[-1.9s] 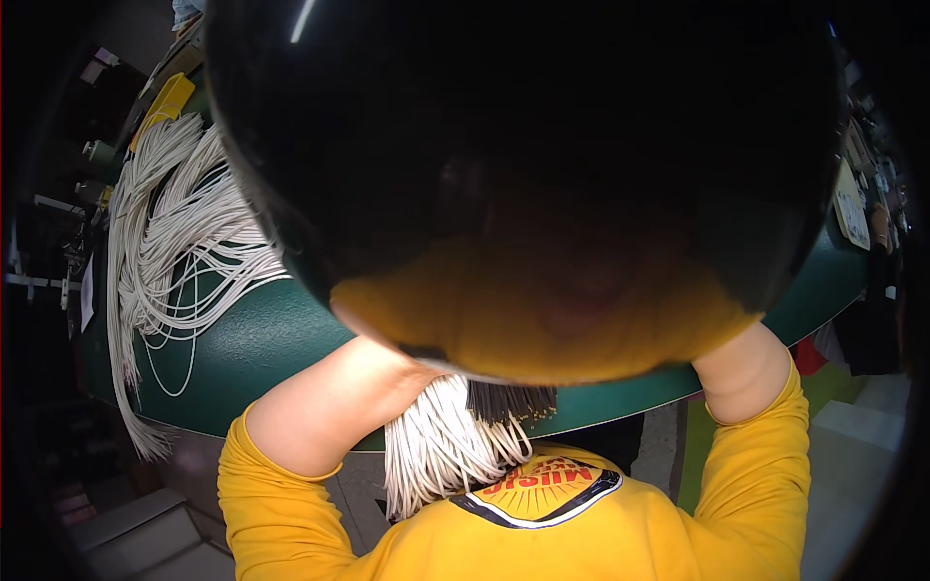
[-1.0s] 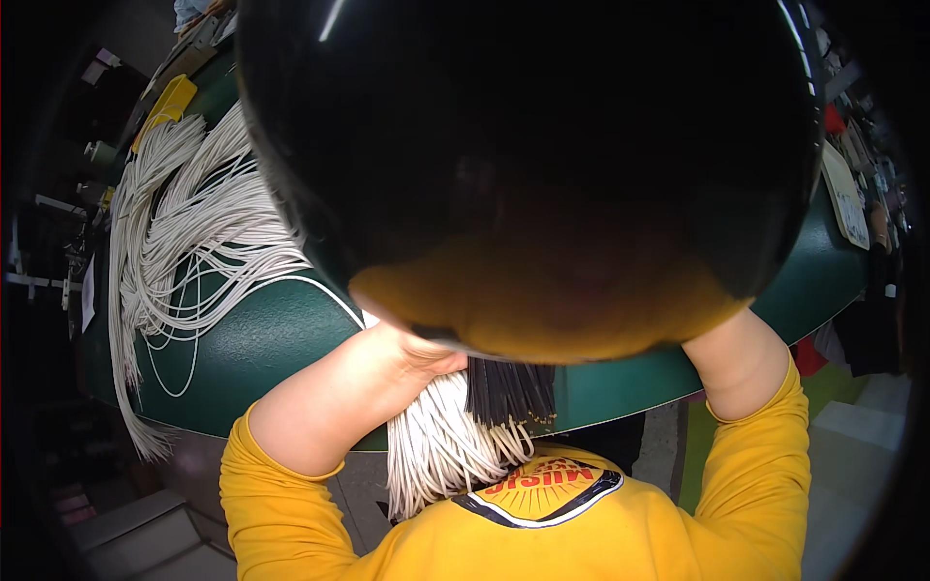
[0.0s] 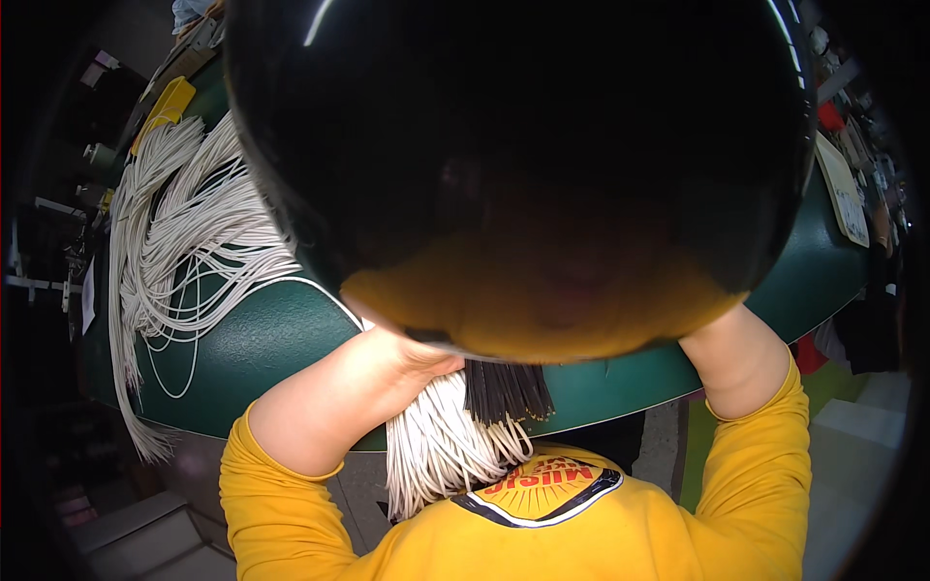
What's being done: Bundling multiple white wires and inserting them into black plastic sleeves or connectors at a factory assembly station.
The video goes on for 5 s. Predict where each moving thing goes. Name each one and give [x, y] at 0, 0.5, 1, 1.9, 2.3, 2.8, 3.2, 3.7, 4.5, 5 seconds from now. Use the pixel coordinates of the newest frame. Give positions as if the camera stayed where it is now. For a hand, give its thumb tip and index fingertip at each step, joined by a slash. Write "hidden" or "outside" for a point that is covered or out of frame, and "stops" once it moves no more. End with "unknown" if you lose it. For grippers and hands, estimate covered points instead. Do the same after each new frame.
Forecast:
left hand: [528, 283]/[529, 266] [523, 286]/[532, 259] [512, 282]/[523, 252] [529, 292]/[533, 258] [531, 295]/[542, 268] [526, 297]/[540, 272] [516, 286]/[537, 258] [520, 280]/[524, 251] [547, 292]/[549, 263] [533, 295]/[543, 258]
right hand: [595, 178]/[574, 222] [585, 224]/[572, 231] [574, 235]/[560, 190] [577, 195]/[560, 248] [563, 256]/[567, 251] [566, 210]/[562, 249] [580, 276]/[569, 280] [588, 228]/[563, 229] [573, 234]/[561, 205] [571, 240]/[554, 212]

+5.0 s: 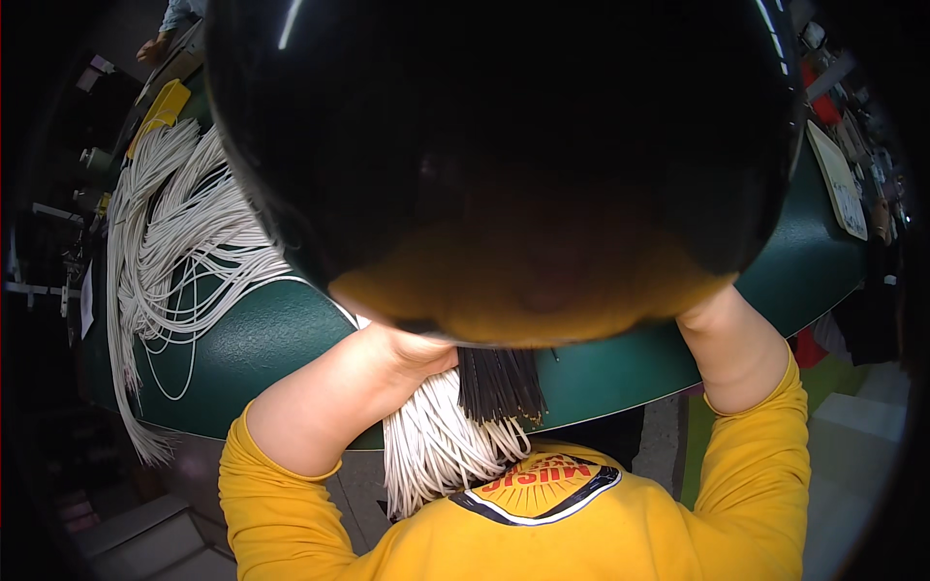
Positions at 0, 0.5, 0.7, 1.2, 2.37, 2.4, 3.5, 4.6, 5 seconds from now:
left hand: [529, 289]/[539, 253] [498, 268]/[510, 243] [497, 270]/[516, 244] [517, 281]/[521, 247] [508, 280]/[521, 245] [509, 280]/[523, 245] [509, 293]/[522, 261] [515, 281]/[521, 266] [528, 277]/[543, 246]
right hand: [567, 233]/[549, 205] [564, 243]/[543, 253] [567, 263]/[559, 258] [572, 197]/[549, 237] [559, 251]/[557, 245] [557, 250]/[556, 246] [551, 262]/[553, 249] [555, 185]/[550, 212] [555, 237]/[571, 241]

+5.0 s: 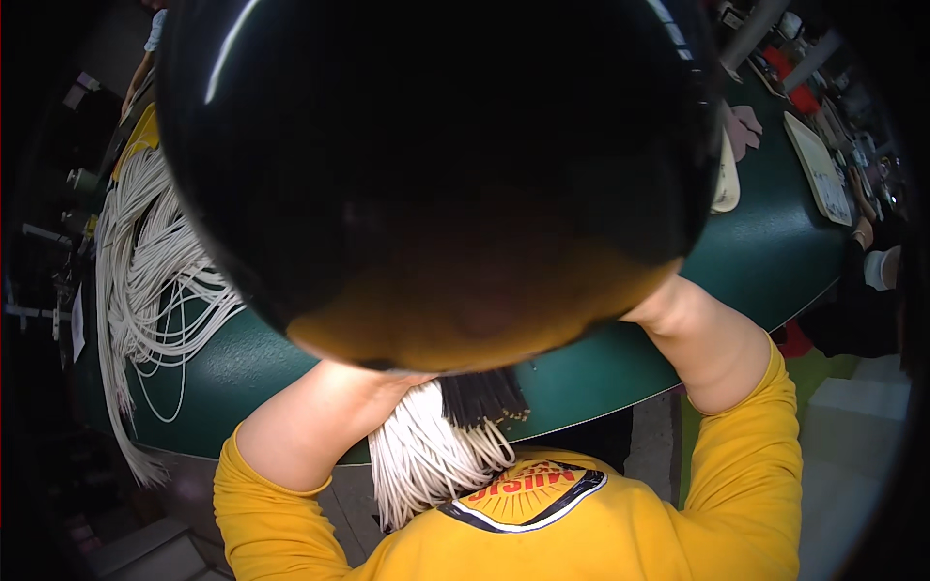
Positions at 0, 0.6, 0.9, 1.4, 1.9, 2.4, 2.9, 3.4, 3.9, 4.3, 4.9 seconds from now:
large bundle of short black wires: [481, 395] [449, 318] [437, 321] [463, 324] [448, 320] [458, 325] [456, 325] [495, 357] [458, 330] [443, 317] [504, 345]
small bunch of short black wires: hidden [646, 114] [622, 126] [666, 135] [666, 135] [666, 135] [666, 135] [666, 135] [666, 135] [666, 135] hidden
left hand: [503, 290]/[518, 258] [464, 286]/[467, 249] [458, 288]/[461, 249] [482, 285]/[484, 252] [466, 283]/[475, 262] [488, 298]/[491, 263] [476, 296]/[488, 257] [535, 295]/[542, 262] [482, 294]/[489, 259] [471, 284]/[479, 245] [534, 278]/[531, 250]
right hand: [525, 251]/[543, 253] [574, 131]/[607, 127] [566, 146]/[600, 102] [509, 213]/[528, 220] [491, 255]/[510, 252] [487, 212]/[492, 263] [492, 242]/[490, 260] [565, 201]/[535, 241] [523, 250]/[502, 214] [524, 243]/[504, 214] [567, 216]/[551, 194]

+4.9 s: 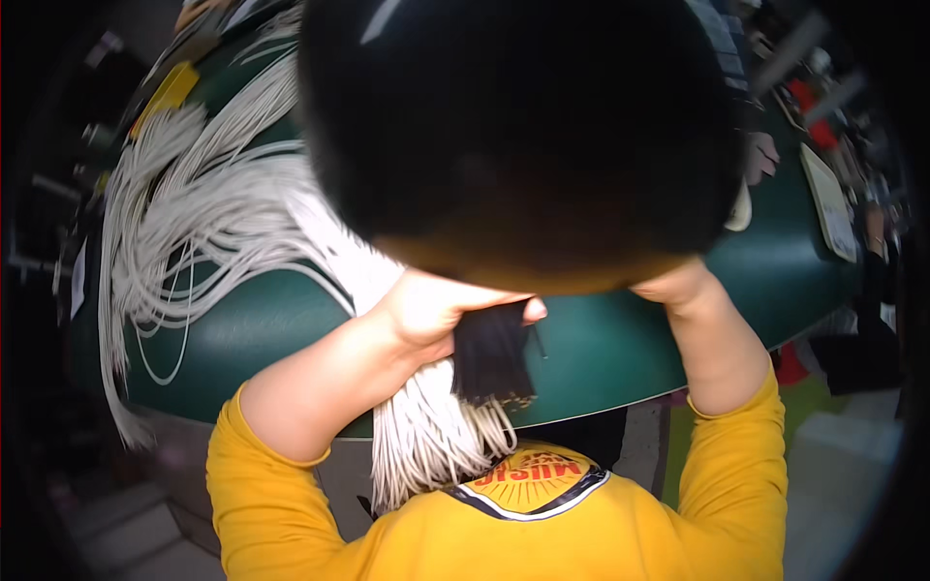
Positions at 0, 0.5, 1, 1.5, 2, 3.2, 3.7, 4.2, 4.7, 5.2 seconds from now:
right hand: [567, 220]/[553, 196] [576, 232]/[555, 207] [571, 252]/[556, 215] [588, 229]/[571, 204] [574, 225]/[553, 204] [578, 216]/[551, 194] [580, 196]/[535, 205] [535, 267]/[536, 268] [564, 199]/[537, 209] [571, 236]/[556, 202]

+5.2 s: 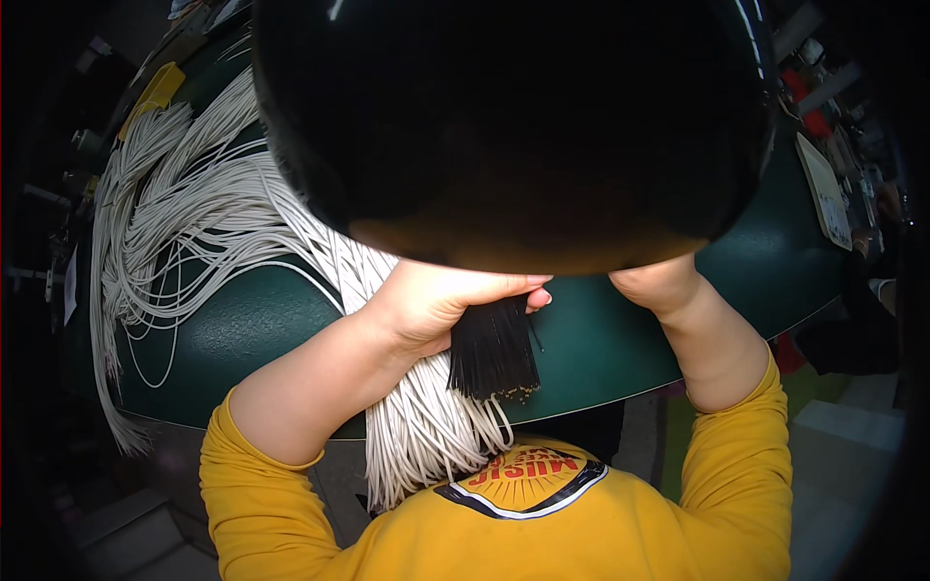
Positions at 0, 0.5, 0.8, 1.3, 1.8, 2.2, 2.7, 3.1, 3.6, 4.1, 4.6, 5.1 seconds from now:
large bundle of short black wires: [491, 336] [493, 331] [491, 329] [492, 328] [487, 329] [481, 344] [470, 293] [444, 281] [491, 311] [502, 320] [495, 343] [498, 342]
left hand: [541, 273]/[542, 247] [542, 264]/[534, 241] [542, 266]/[534, 243] [541, 259]/[525, 237] [535, 259]/[528, 237] [516, 275]/[538, 250] [495, 259]/[493, 223] [477, 245]/[479, 208] [537, 271]/[540, 255] [539, 266]/[557, 241] [522, 279]/[538, 249] [519, 276]/[543, 251]
right hand: [585, 218]/[569, 181] [569, 222]/[558, 181] [570, 218]/[559, 182] [576, 213]/[566, 182] [591, 173]/[544, 177] [555, 256]/[535, 245] [670, 89]/[632, 80] [807, 135]/[793, 128] [543, 257]/[522, 205] [555, 233]/[547, 244] [546, 246]/[522, 242] [557, 240]/[545, 256]

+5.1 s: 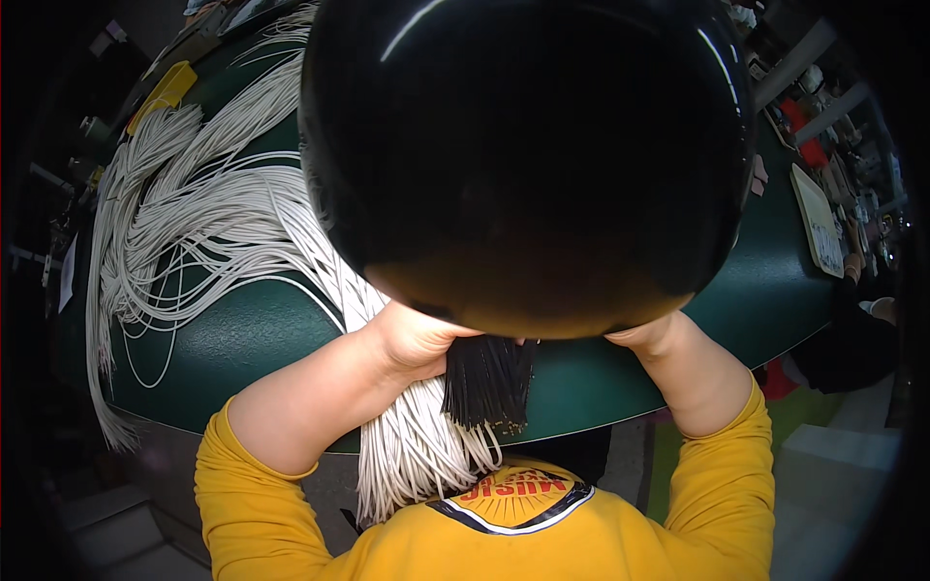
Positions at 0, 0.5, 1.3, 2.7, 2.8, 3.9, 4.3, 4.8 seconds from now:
left hand: [509, 310]/[533, 286] [527, 324]/[526, 286] [527, 313]/[522, 280] [528, 307]/[527, 283] [528, 305]/[527, 284] [520, 307]/[531, 286] [536, 311]/[540, 280] [525, 303]/[524, 286]
right hand: [546, 280]/[534, 294] [545, 288]/[541, 282] [571, 269]/[538, 280] [596, 206]/[569, 241] [597, 201]/[571, 234] [570, 263]/[538, 280] [548, 258]/[555, 274] [574, 257]/[556, 221]

